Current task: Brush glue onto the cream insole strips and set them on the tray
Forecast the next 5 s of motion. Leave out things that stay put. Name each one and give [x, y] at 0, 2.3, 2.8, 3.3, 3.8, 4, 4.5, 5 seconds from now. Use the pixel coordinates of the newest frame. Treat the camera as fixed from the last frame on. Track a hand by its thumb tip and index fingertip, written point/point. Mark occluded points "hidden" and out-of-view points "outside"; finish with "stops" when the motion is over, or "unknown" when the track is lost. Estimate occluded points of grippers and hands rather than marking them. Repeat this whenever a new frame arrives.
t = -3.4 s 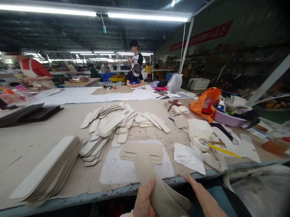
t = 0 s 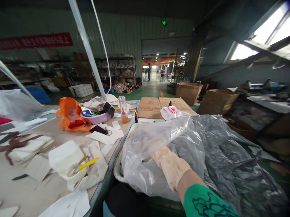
thick stack of beige strips: hidden hidden [226, 187] outside hidden hidden hidden hidden

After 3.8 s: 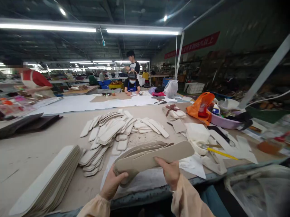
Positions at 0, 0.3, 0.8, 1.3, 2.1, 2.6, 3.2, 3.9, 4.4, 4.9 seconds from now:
thick stack of beige strips: [152, 159] [144, 167] [145, 145] [133, 145] [114, 166] [113, 172] [122, 177] [126, 175] [129, 174] [135, 176]
left hand: [127, 172]/[123, 159] [123, 173]/[118, 160] [139, 158]/[136, 137] [131, 160]/[126, 146] [120, 175]/[118, 165] [94, 178]/[97, 168] [99, 193]/[98, 166] [115, 179]/[107, 155] [120, 178]/[115, 168] [122, 181]/[118, 171]
right hand: [156, 158]/[159, 150] [153, 163]/[156, 157] [146, 142]/[151, 127] [131, 155]/[137, 132] [131, 184]/[125, 157] [134, 183]/[123, 161] [140, 182]/[133, 172] [142, 183]/[138, 176] [146, 184]/[138, 163] [157, 184]/[157, 163]

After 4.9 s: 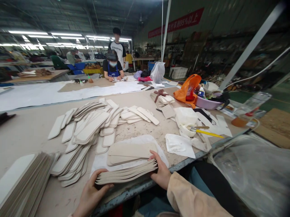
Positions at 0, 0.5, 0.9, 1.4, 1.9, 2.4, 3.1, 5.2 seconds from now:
thick stack of beige strips: [127, 173] [127, 178] [126, 178] [126, 177] [128, 184] [136, 191] [132, 152] [129, 154]
left hand: [112, 182]/[106, 172] [102, 190]/[106, 177] [101, 189]/[106, 178] [102, 188]/[105, 177] [99, 194]/[105, 185] [97, 210]/[111, 201] [108, 168]/[118, 153] unknown
right hand: [152, 174]/[150, 154] [155, 178]/[147, 169] [140, 163]/[136, 139] [142, 161]/[132, 143] [156, 168]/[157, 173] [158, 174]/[158, 169] [149, 147]/[152, 137] [208, 126]/[207, 128]

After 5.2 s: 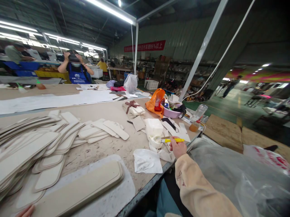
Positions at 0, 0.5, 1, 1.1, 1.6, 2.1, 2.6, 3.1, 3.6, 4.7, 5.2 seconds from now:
yellow-handled glue brush: [172, 140] [173, 141] [137, 159] [124, 166] [44, 193] [54, 192] [101, 168] [112, 162] [46, 204] [121, 163] [127, 156]

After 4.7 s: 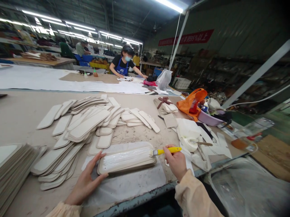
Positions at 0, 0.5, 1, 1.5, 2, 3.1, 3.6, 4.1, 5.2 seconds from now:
yellow-handled glue brush: [165, 151] [170, 147] [191, 125] [194, 127] [195, 128] [176, 145] [165, 151] [158, 148] [159, 149]
cream insole strip: hidden [150, 122] [150, 122] [153, 124] [151, 124] [142, 161] [135, 161] [131, 156] [130, 157]
left hand: [105, 170]/[101, 152] [104, 170]/[102, 154] [127, 132]/[126, 129] [161, 130]/[159, 128] [162, 131]/[160, 128] unknown
right hand: [164, 147]/[164, 151] [168, 143]/[168, 147] [196, 126]/[191, 126] [197, 127]/[191, 127] [198, 127]/[192, 127] [169, 146]/[172, 146] [158, 154]/[162, 153] [152, 150]/[154, 149] [153, 149]/[155, 147]

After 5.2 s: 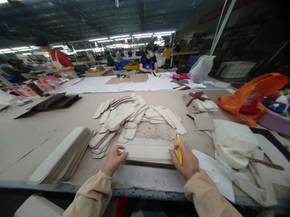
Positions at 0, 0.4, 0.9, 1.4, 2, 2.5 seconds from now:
yellow-handled glue brush: [179, 151] [157, 157] [177, 148] [177, 146] [179, 146] [196, 140]
cream insole strip: [149, 151] [144, 152] [148, 151] [148, 151] [149, 151] [163, 156]
left hand: [128, 152]/[124, 150] [129, 151]/[125, 147] [130, 151]/[126, 146] [129, 151]/[125, 146] [129, 149]/[124, 143] [166, 153]/[161, 154]
right hand: [172, 150]/[174, 148] [153, 164]/[153, 160] [171, 153]/[173, 148] [171, 151]/[174, 146] [173, 148]/[175, 147] [184, 141]/[191, 141]

